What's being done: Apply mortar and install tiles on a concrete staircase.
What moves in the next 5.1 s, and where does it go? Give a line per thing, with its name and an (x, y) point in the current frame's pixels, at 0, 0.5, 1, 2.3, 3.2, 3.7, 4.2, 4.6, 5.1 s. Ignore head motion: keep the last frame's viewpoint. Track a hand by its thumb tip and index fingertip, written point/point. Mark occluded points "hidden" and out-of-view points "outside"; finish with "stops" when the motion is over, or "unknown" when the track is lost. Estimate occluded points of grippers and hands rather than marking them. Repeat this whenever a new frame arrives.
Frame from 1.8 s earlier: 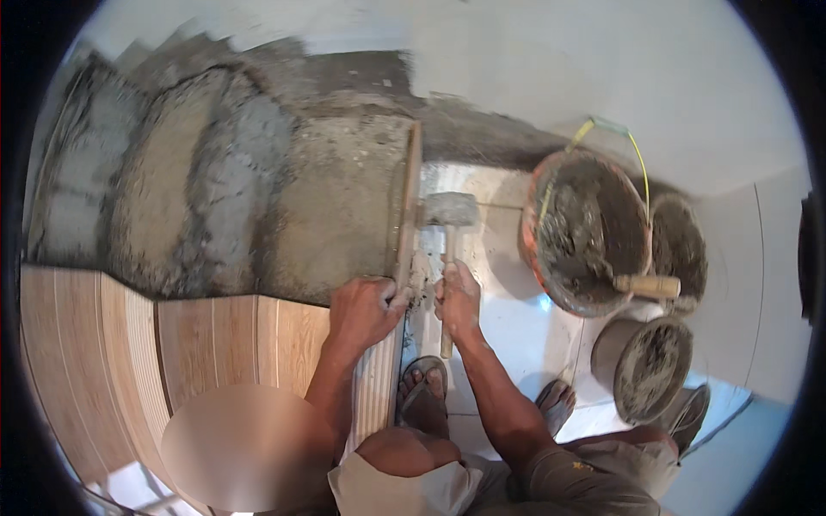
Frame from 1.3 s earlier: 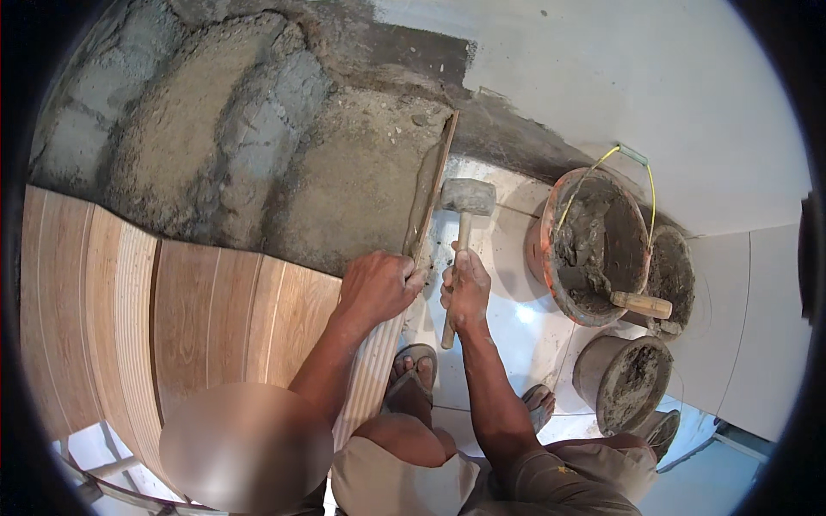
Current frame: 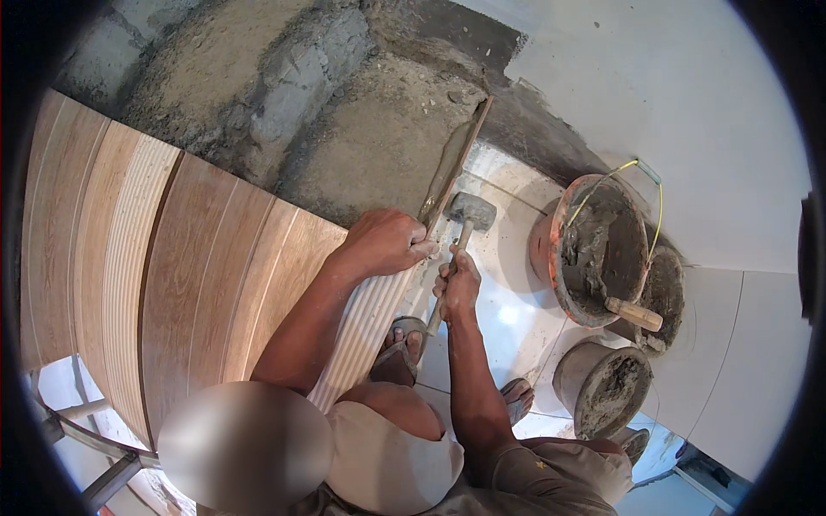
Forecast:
rubber mallet with wooden handle: (465, 235) (460, 231) (459, 229) (456, 232) (458, 220) (452, 209) (446, 208) (449, 206) (458, 210)
wood-look riser tile: (457, 168) (457, 165) (457, 168) (458, 168) (453, 179) (453, 182) (446, 180) stops
left hand: (429, 250)/(409, 249) (427, 257)/(405, 252) (424, 265)/(402, 254) (424, 246)/(403, 243) (415, 250)/(393, 247) (416, 253)/(391, 251) (417, 239)/(397, 236) (411, 233)/(384, 242) (412, 229)/(381, 238)

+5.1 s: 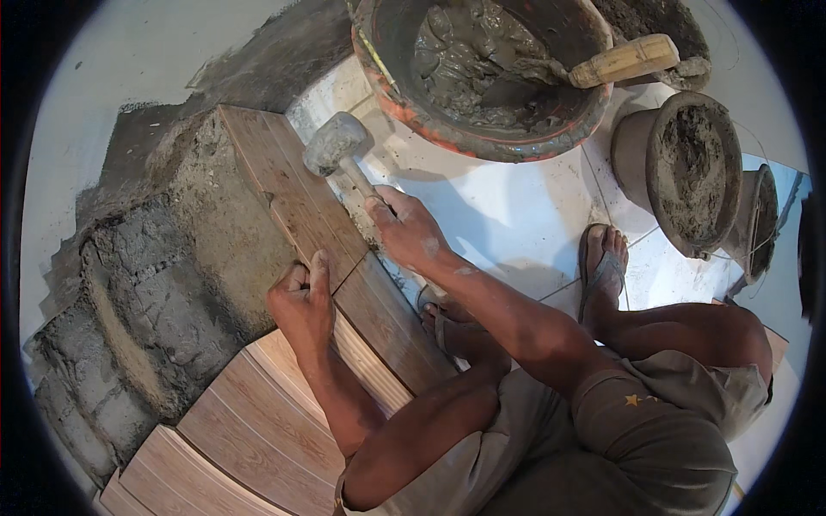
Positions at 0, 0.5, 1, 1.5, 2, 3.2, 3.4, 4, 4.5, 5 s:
rubber mallet with wooden handle: (351, 170) (336, 144) (317, 141) (313, 147) (342, 182) (396, 172) stops
left hand: (319, 258)/(310, 293) (331, 270)/(319, 299) (332, 271)/(319, 298) (331, 269)/(321, 298) (331, 267)/(319, 297) (334, 271)/(324, 298) (335, 271)/(325, 299) (342, 265)/(335, 283) (350, 258)/(344, 266) (350, 259)/(346, 268)
right hand: (371, 200)/(373, 197) (351, 173)/(352, 180) (333, 171)/(338, 178) (335, 174)/(337, 185) (361, 205)/(360, 206) (336, 238)/(342, 221) (376, 250)/(378, 247) (379, 215)/(378, 211) (224, 161)/(229, 151) (231, 150)/(239, 145)

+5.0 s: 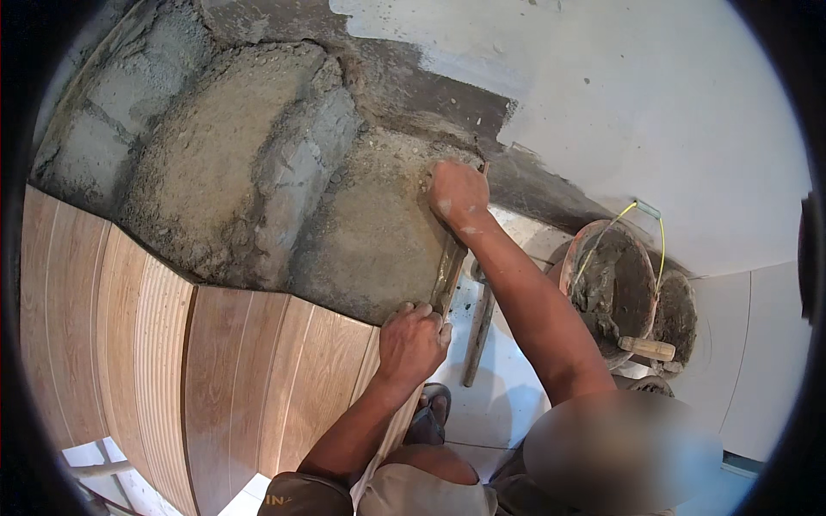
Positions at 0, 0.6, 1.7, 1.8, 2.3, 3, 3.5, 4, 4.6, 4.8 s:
wood-look riser tile: (456, 258) (461, 240) (454, 245) (453, 245) (459, 238) (467, 237) (470, 237) (466, 239) (468, 234) (461, 235)
left hand: (447, 329)/(432, 330) (445, 328)/(428, 332) (429, 334)/(410, 342) (430, 333)/(410, 341) (443, 332)/(422, 338) (449, 326)/(431, 331) stops
right hand: (442, 180)/(442, 181) (494, 202)/(492, 200) (466, 211)/(463, 207) (464, 214)/(462, 209) (487, 228)/(494, 224) (497, 189)/(499, 195) (495, 207)/(493, 208) (501, 245)/(499, 232) (499, 212)/(505, 213) (484, 168)/(497, 182)

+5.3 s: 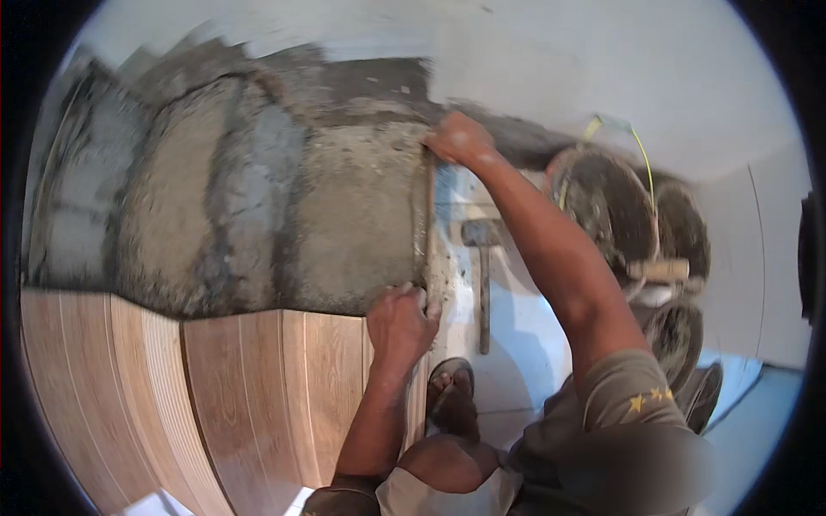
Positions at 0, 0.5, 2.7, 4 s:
wood-look riser tile: (429, 219) (432, 224) (430, 234) (428, 238)
left hand: (437, 303)/(420, 308) (432, 301)/(411, 311) (424, 302)/(403, 313) (418, 304)/(394, 315)
right hand: (432, 141)/(444, 138) (431, 142)/(433, 135) (422, 143)/(421, 136) (416, 142)/(411, 133)

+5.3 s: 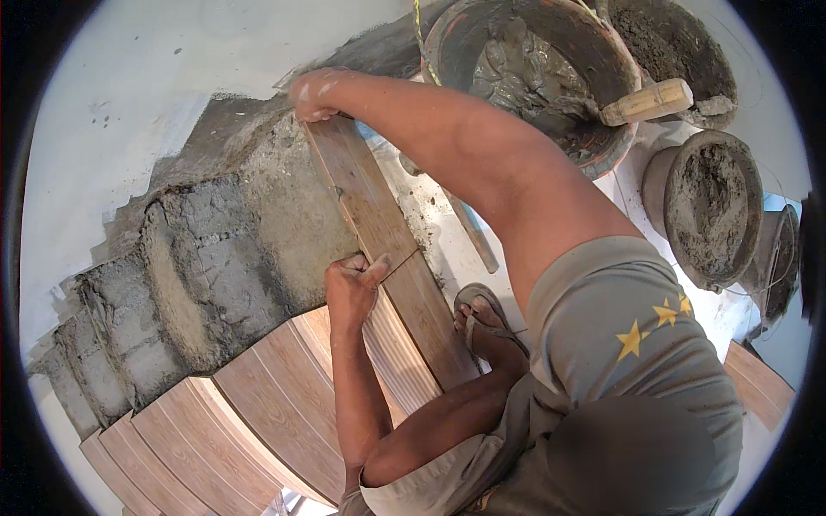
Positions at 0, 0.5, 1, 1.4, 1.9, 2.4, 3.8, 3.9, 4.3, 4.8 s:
wood-look riser tile: (359, 191) (360, 186) (346, 180) (359, 176) (369, 189) (367, 187) (355, 179) stops
left hand: (383, 260)/(363, 286) (386, 260)/(364, 284) (400, 261)/(387, 267) (408, 254)/(394, 256) (411, 255)/(399, 256) (411, 250)/(400, 257) (397, 265)/(381, 278) stops
right hand: (320, 116)/(312, 115) (333, 112)/(343, 115) (370, 106)/(380, 101) (263, 151)/(265, 145) (265, 157)/(266, 156) (261, 162)/(266, 157) (380, 125)/(384, 124) (381, 126)/(383, 125) (375, 127)/(369, 121) (377, 131)/(371, 125)

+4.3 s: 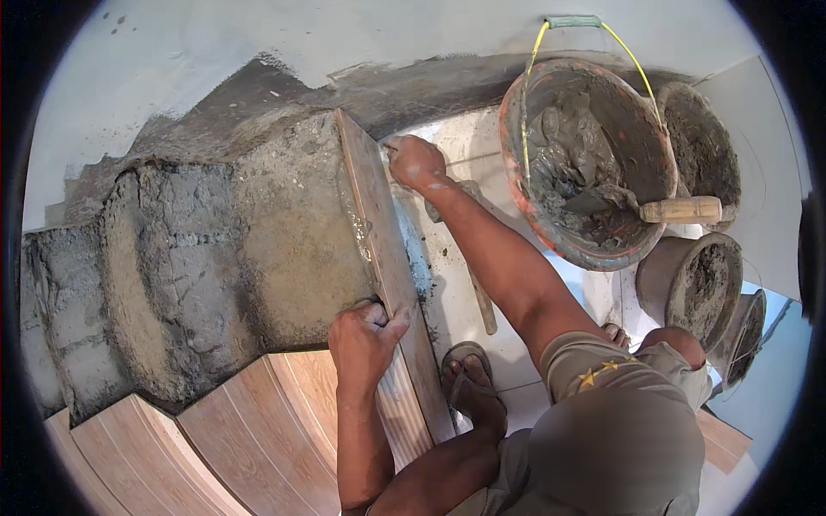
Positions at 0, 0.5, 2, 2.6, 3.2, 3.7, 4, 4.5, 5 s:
right hand: (395, 156)/(388, 147) (396, 161)/(389, 152) (384, 164)/(383, 156) (388, 165)/(377, 153) (384, 166)/(376, 152) (392, 156)/(383, 146) (387, 165)/(378, 154) (392, 160)/(384, 151) (442, 179)/(433, 168)

